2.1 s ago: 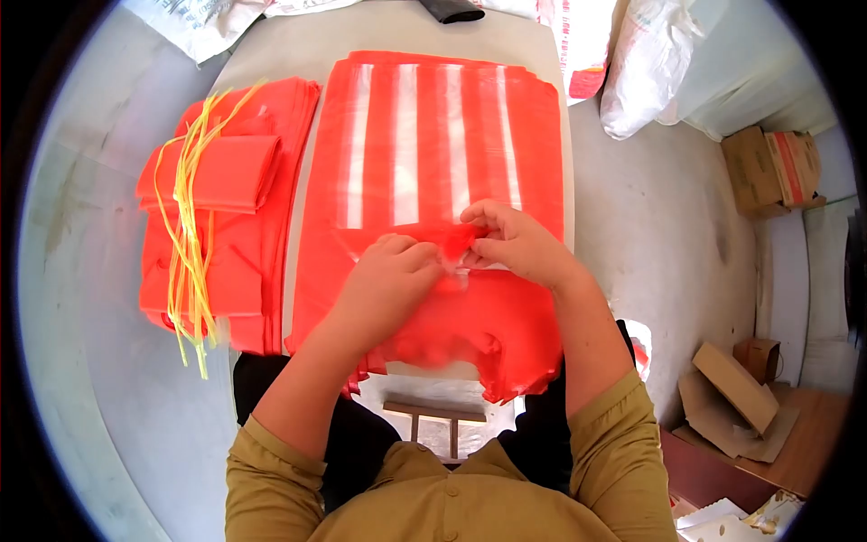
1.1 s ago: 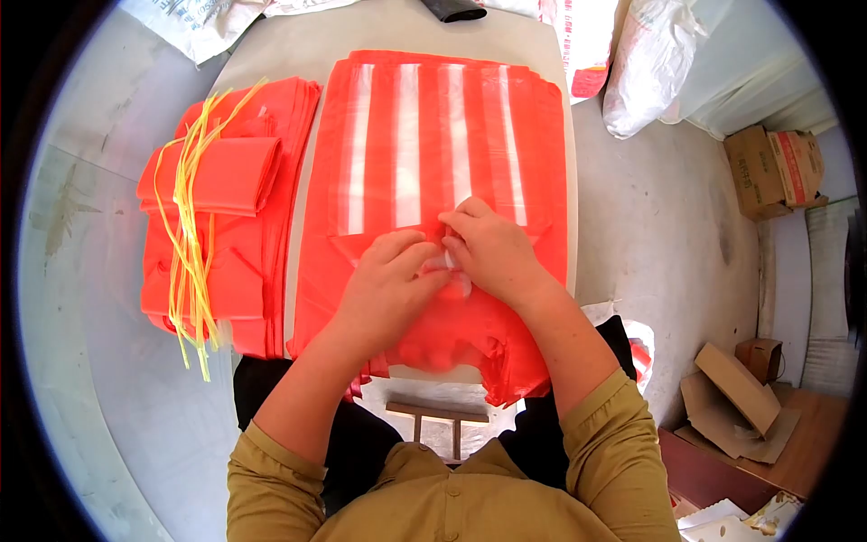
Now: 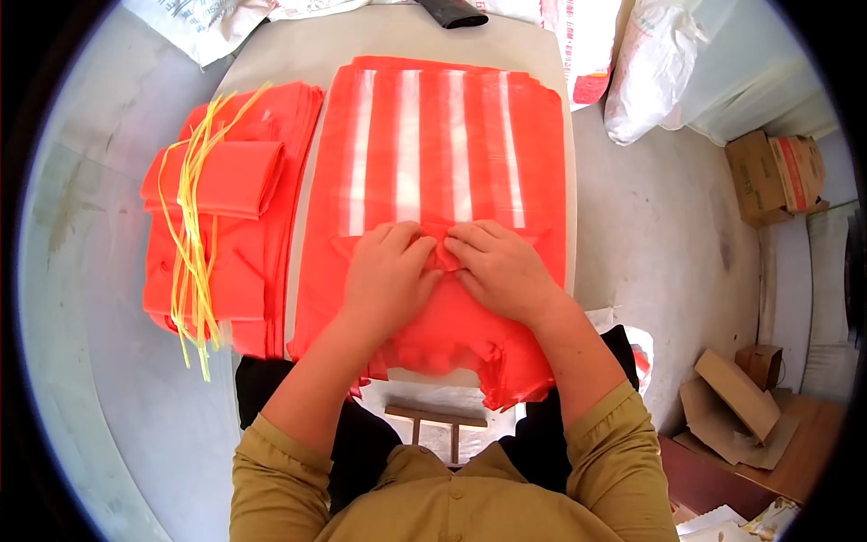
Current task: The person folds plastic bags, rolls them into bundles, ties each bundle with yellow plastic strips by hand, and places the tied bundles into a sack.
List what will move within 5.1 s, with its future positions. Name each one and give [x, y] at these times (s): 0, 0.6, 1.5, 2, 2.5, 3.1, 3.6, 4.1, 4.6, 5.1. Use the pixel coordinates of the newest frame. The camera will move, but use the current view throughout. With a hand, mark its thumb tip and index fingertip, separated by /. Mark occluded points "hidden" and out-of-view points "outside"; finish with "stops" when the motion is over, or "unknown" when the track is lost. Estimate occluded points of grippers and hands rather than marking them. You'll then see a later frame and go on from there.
red plastic bag bundle with white stripes: [436, 176] [432, 170] [418, 216] [423, 217] [420, 219] [424, 217] [431, 247] [435, 246] [435, 256] [442, 248]
left hand: [425, 264]/[432, 236] [393, 244]/[410, 223] [361, 281]/[346, 288] [359, 271]/[334, 286] [377, 310]/[384, 275] [339, 285]/[342, 265] [344, 263]/[331, 233] [359, 291]/[379, 249] [342, 280]/[344, 259] [406, 290]/[418, 242]
right hand: [466, 267]/[451, 241] [463, 254]/[448, 232] [483, 249]/[489, 243] [515, 242]/[518, 221] [486, 281]/[472, 253] [514, 266]/[501, 254] [507, 251]/[507, 227] [481, 294]/[452, 248] [540, 271]/[522, 246] [435, 287]/[424, 236]

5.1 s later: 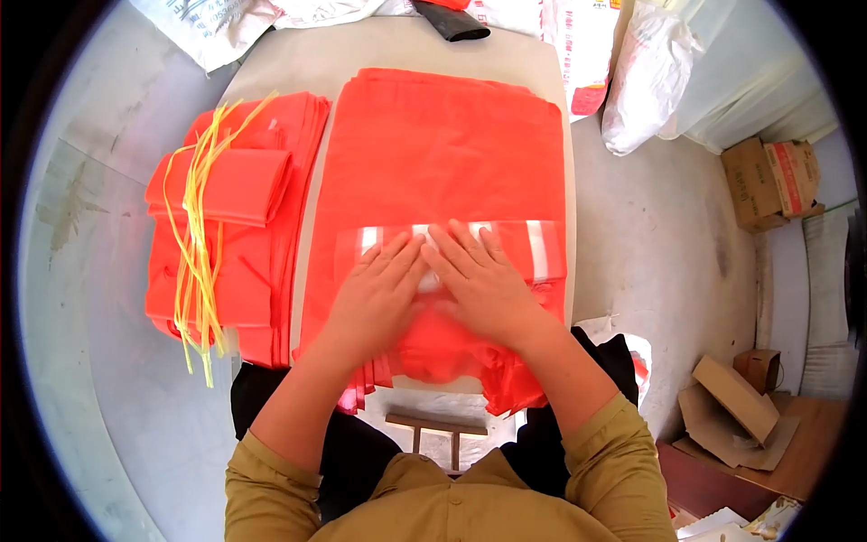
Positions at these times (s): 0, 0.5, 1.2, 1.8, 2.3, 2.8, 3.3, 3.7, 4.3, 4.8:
red plastic bag bundle with white stripes: [447, 257] [451, 250] [477, 249] [458, 246] [436, 247] [429, 250] [444, 241] [431, 255] [418, 255] [435, 262]
yellow plastic strip: hidden hidden hidden hidden hidden hidden [186, 224] [382, 210] [481, 254] [481, 245]
left hand: [412, 299]/[425, 252] [378, 264]/[390, 238] [407, 306]/[404, 263] [416, 303]/[417, 241] [426, 345]/[453, 303] [223, 250]/[194, 240] [185, 236]/[196, 224] [384, 234]/[426, 238] [429, 275]/[418, 229] [392, 257]/[391, 222]
right hand: [441, 296]/[431, 246] [525, 250]/[502, 225] [514, 227]/[511, 194] [500, 247]/[503, 210] [462, 261]/[479, 204] [471, 260]/[486, 199] [480, 250]/[504, 204] [473, 250]/[459, 224] [505, 260]/[507, 253] [506, 252]/[503, 234]

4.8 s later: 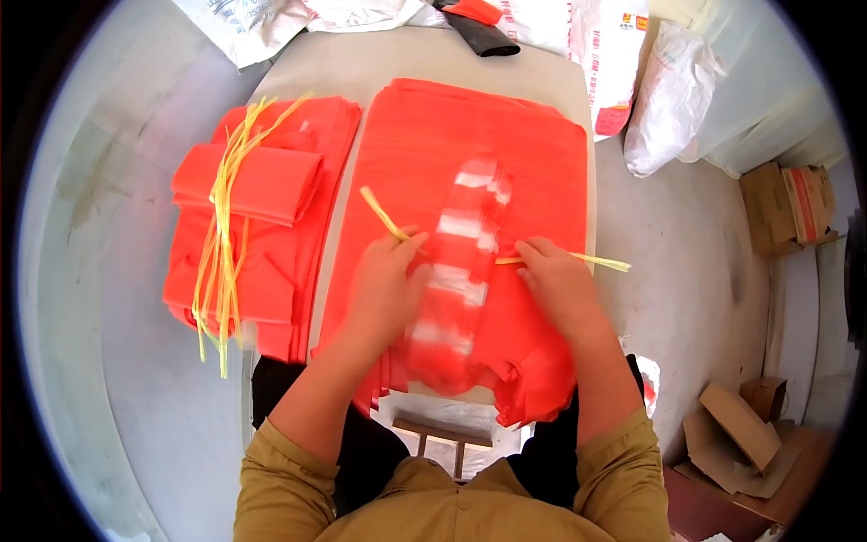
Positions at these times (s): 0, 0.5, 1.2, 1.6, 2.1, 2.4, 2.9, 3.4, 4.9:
yellow plastic strip: [504, 260] [503, 273] [485, 260] [463, 264] [472, 278] [467, 264] [463, 264] [457, 262] [458, 269]
left hand: [418, 265]/[419, 231] [430, 272]/[436, 250] [453, 284]/[456, 272] [456, 274]/[461, 266] [460, 277]/[460, 268] [454, 268]/[454, 264] [420, 265]/[406, 272] [433, 255]/[423, 269] [434, 260]/[419, 202]
right hand: [527, 268]/[525, 251] [510, 270]/[499, 265] [506, 246]/[500, 247] [474, 276]/[473, 265] [484, 282]/[480, 275] [480, 267]/[480, 262] [502, 264]/[508, 269] [487, 254]/[475, 266] [460, 272]/[460, 269]

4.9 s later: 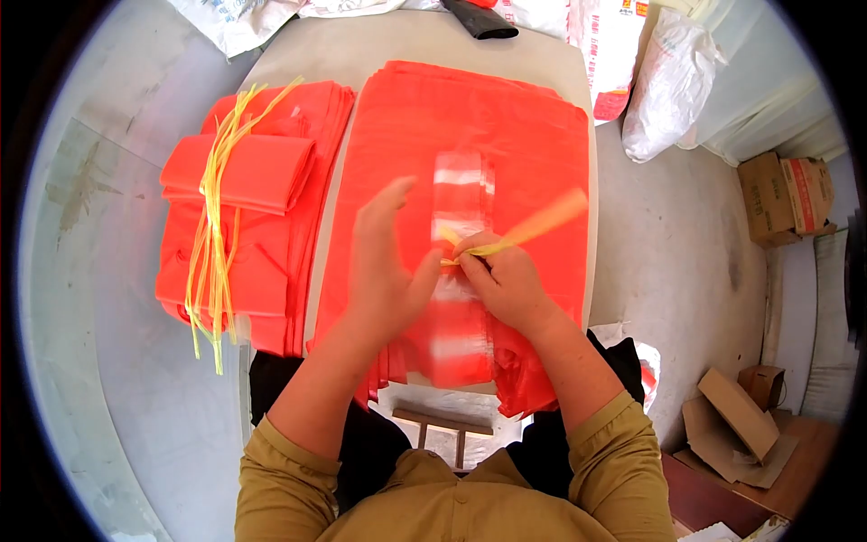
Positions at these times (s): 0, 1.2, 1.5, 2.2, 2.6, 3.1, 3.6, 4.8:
red plastic bag bundle with white stripes: [461, 268] [461, 268] [461, 268] [461, 268] [459, 275] [464, 271] [500, 257] [504, 265]
yellow plastic strip: [458, 255] [460, 258] [459, 267] [456, 264] [457, 261] [456, 265] [486, 241] hidden
left hand: [433, 246]/[417, 184] [448, 265]/[443, 264] [444, 259]/[443, 263] [426, 252]/[405, 213] [441, 259]/[419, 233] [446, 263]/[452, 250] [471, 287]/[465, 241] [465, 327]/[452, 247]
right hand: [460, 258]/[459, 255] [468, 262]/[458, 242] [463, 275]/[454, 265] [494, 267]/[499, 219] [477, 257]/[490, 225] [475, 259]/[476, 232] [517, 229]/[529, 202] [467, 286]/[462, 236]

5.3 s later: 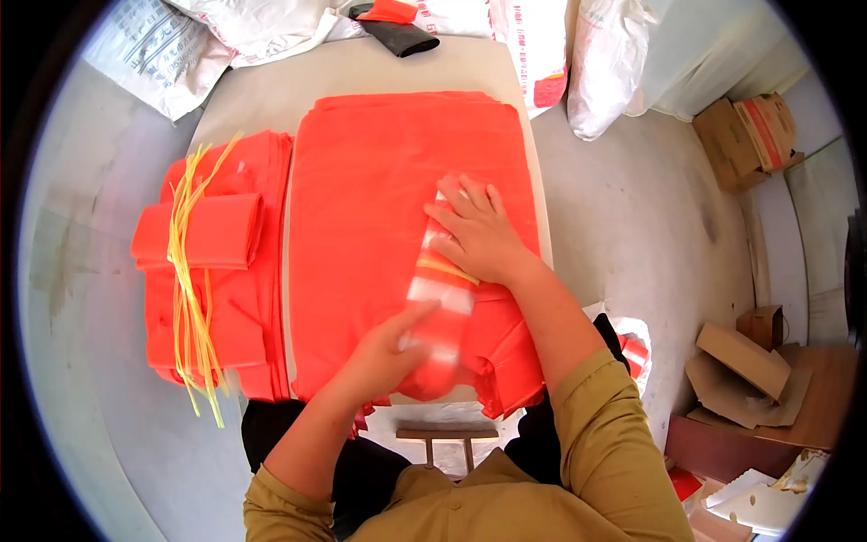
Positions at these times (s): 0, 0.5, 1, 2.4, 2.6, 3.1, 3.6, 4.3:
red plastic bag bundle with white stripes: [444, 275] [447, 266] [462, 255] [607, 385] [609, 386] [602, 388] [591, 384] [591, 380]
yellow plastic strip: [444, 270] [448, 249] [460, 228] [608, 384] [610, 386] [602, 390] [590, 387] [591, 383]
left hand: [425, 351]/[433, 305] [432, 332]/[434, 289] [463, 341]/[457, 290] [427, 328]/[436, 286] stops
right hand: [436, 241]/[434, 208] [490, 208]/[501, 186] [465, 281]/[465, 235] [593, 412]/[599, 388] [590, 417]/[605, 395] [578, 424]/[597, 400] [560, 419]/[581, 400] [573, 444]/[572, 451]

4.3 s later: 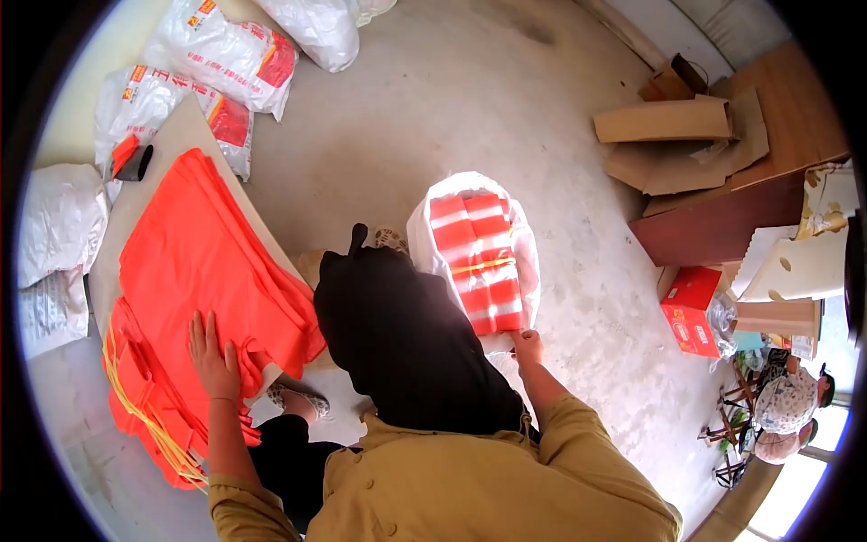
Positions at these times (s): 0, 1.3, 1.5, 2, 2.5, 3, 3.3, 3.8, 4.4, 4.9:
right hand: [510, 330]/[519, 336] [463, 312]/[460, 284] [470, 303]/[471, 274] [473, 289]/[484, 259] [473, 303]/[477, 276] [461, 311]/[450, 292] [465, 303]/[457, 284] [436, 250]/[437, 227] [461, 240]/[471, 215] [461, 239]/[473, 214]

